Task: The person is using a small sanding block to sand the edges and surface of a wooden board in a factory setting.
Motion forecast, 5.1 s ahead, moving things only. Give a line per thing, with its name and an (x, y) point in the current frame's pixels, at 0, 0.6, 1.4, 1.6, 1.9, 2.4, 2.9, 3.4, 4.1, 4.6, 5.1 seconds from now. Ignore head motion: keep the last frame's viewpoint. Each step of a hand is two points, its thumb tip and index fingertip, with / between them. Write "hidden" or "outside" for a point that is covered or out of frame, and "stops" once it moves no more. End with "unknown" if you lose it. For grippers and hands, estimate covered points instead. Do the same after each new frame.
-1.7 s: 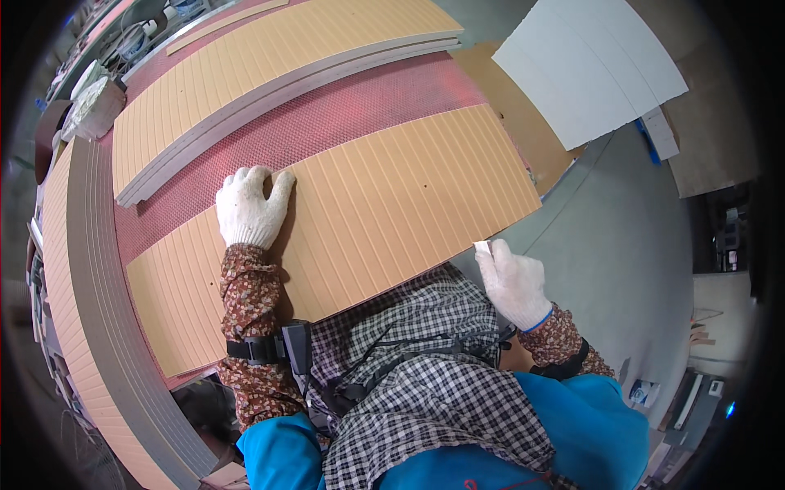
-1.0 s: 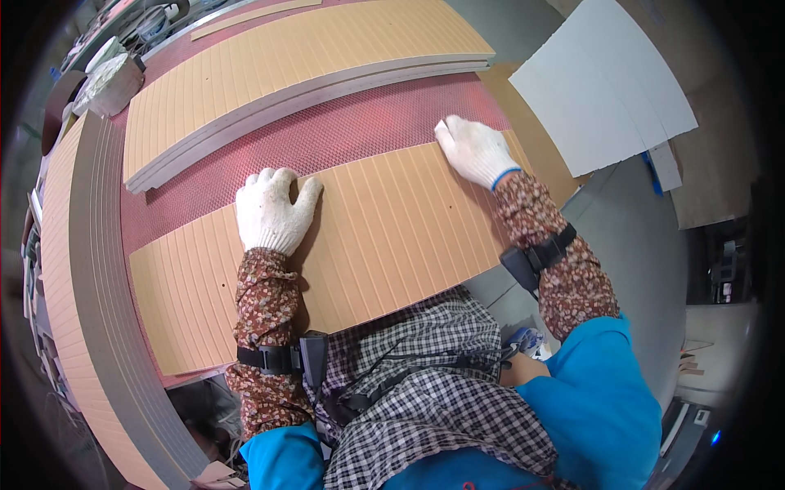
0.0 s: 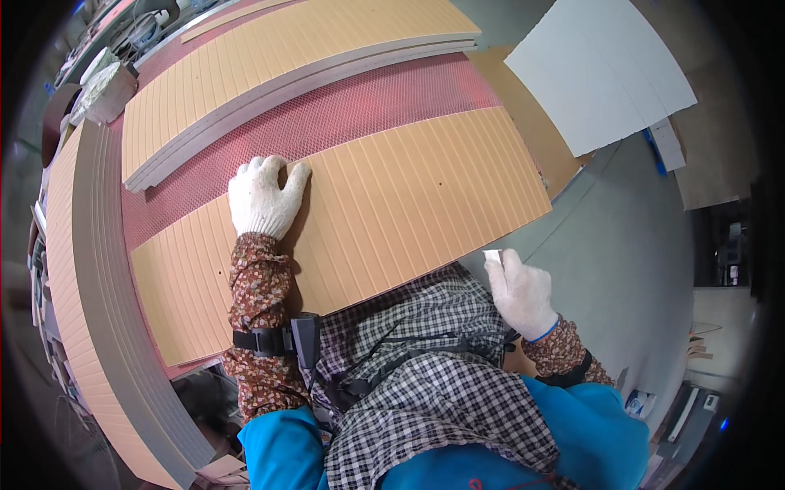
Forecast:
small white sanding block: (492, 255) (455, 178) (460, 185) (483, 260) (479, 258) (456, 198) (408, 101) (472, 243) (462, 250) (403, 105) (448, 206)
right hand: (488, 267)/(500, 268) (457, 182)/(466, 187) (458, 192)/(469, 196) (477, 269)/(489, 271) (475, 268)/(489, 272) (453, 202)/(466, 207) (408, 105)/(420, 112) (467, 253)/(480, 255) (457, 257)/(471, 262) (400, 110)/(415, 116) (445, 214)/(460, 216)

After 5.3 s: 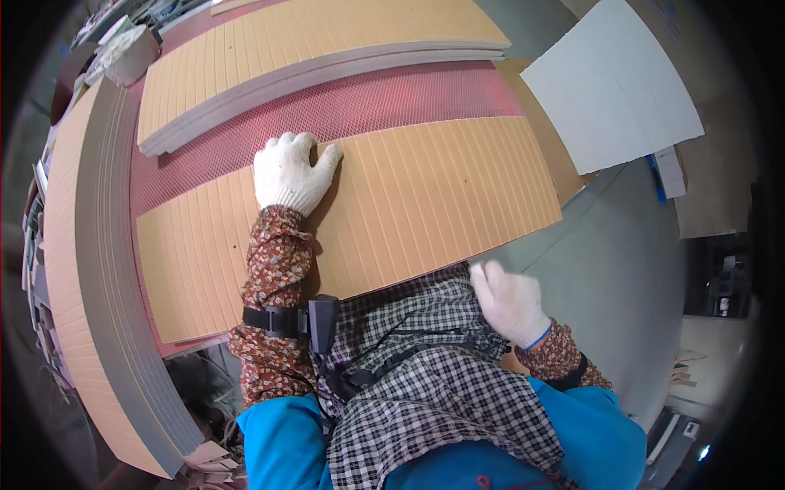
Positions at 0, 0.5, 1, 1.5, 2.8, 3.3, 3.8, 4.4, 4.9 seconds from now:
small white sanding block: (476, 268) (468, 274) (464, 260) (480, 231) (503, 220) (504, 220) (461, 121) (462, 124) (508, 241)
grooved tan wooden board: (368, 212) (368, 212) (364, 196) (378, 178) (389, 200) stops
left hand: (333, 150)/(310, 150) (264, 176)/(239, 161) (156, 269)/(138, 275) (173, 268)/(157, 275) (253, 192)/(215, 173) (338, 137)/(319, 131) (344, 141)/(329, 142) (344, 137)/(329, 140) (343, 134)/(328, 138)
right hand: (475, 274)/(487, 281) (470, 280)/(477, 281) (467, 265)/(459, 254) (483, 235)/(479, 238) (502, 226)/(510, 234) (501, 223)/(513, 233) (462, 125)/(473, 133) (465, 127)/(476, 136) (505, 247)/(517, 253)

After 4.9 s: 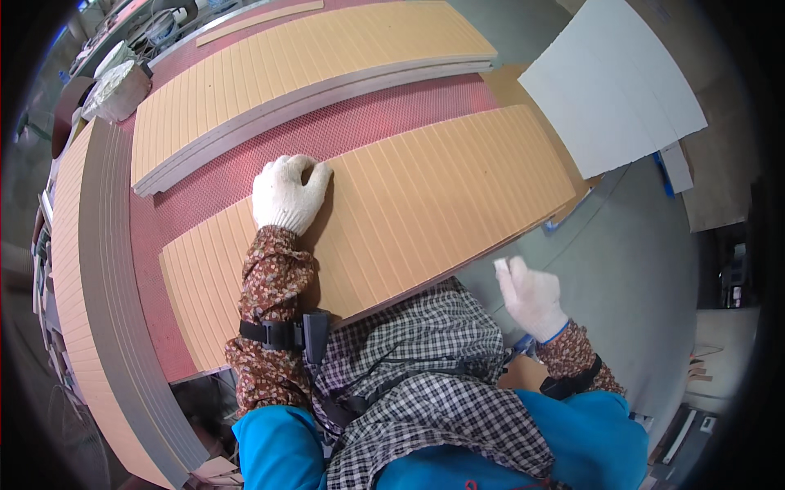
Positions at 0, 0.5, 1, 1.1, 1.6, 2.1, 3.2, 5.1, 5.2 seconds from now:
small white sanding block: (500, 263) (488, 246) (425, 118) (419, 106) (470, 203) (483, 257) (427, 135) (409, 127) (428, 160)
right hand: (498, 270)/(510, 275) (487, 251)/(500, 255) (424, 122)/(440, 129) (419, 113)/(434, 118) (471, 210)/(484, 216) (483, 265)/(495, 269) (426, 139)/(441, 144) (409, 131)/(426, 138) (428, 164)/(444, 171)

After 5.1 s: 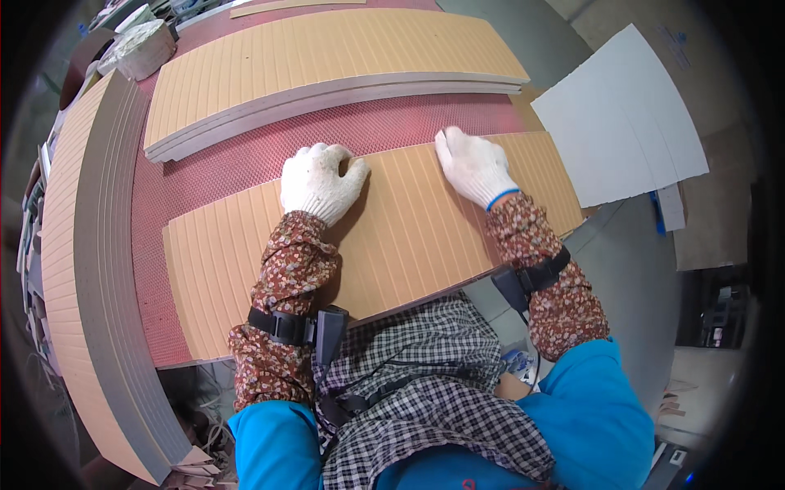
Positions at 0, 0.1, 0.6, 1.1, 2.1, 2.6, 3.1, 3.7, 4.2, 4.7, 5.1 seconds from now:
small white sanding block: (440, 135) (455, 169) (482, 298) (478, 275) (447, 172) (479, 293) (469, 272) (415, 119) (464, 251) (463, 286) (451, 246)
right hand: (440, 138)/(453, 147) (455, 174)/(467, 182) (477, 300)/(490, 307) (475, 281)/(486, 288) (447, 178)/(460, 185) (474, 299)/(487, 307) (462, 281)/(477, 286) (413, 121)/(425, 128) (462, 260)/(474, 268) (459, 293)/(474, 303) (450, 254)/(464, 261)

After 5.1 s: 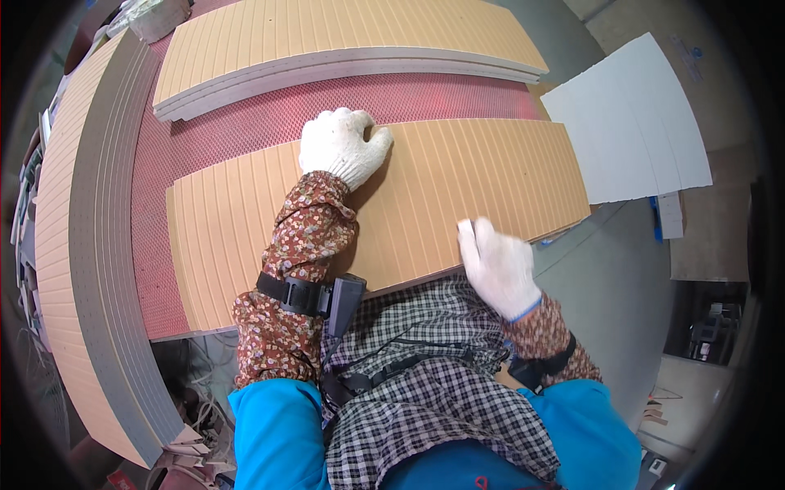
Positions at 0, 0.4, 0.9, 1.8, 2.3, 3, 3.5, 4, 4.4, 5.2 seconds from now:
small white sanding block: (465, 225) (433, 100) (460, 192) (461, 257) (419, 104) (462, 252) (454, 270) (430, 175) (407, 97) (447, 291)
right hand: (464, 233)/(477, 242) (431, 104)/(442, 110) (457, 203)/(468, 202) (458, 262)/(471, 270) (416, 112)/(428, 115) (457, 262)/(468, 265) (449, 280)/(463, 286) (430, 187)/(439, 185) (403, 106)/(415, 109) (442, 303)/(454, 306)

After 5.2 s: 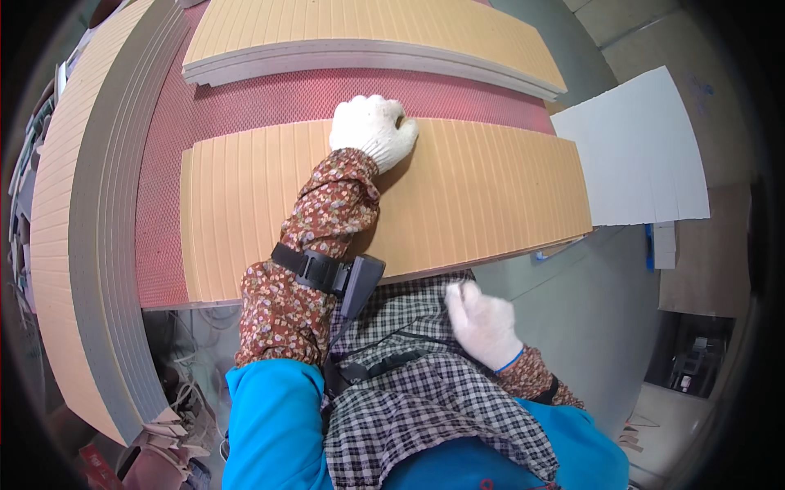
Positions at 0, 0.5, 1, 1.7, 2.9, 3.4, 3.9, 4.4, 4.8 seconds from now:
small white sanding block: (454, 288) (450, 253) (426, 111) (447, 220) (526, 181) (527, 177) (540, 177) (504, 232) (502, 239)
grooved tan wooden board: (397, 197) (397, 197) (397, 197) (397, 197) (426, 185) (428, 176) (444, 178) (487, 178) (487, 176)
left hand: (408, 120)/(392, 117) (407, 121)/(394, 121) (402, 120)/(393, 124) (404, 116)/(398, 120) (235, 179)/(211, 165) (219, 206)/(193, 196) (246, 206)/(221, 191) (320, 195)/(292, 172) (324, 193)/(302, 159)
right hand: (448, 299)/(459, 303) (446, 263)/(458, 264) (425, 121)/(434, 125) (444, 230)/(457, 238) (525, 185)/(524, 191) (523, 180)/(524, 190) (538, 179)/(537, 186) (502, 239)/(508, 244) (502, 245)/(509, 251)

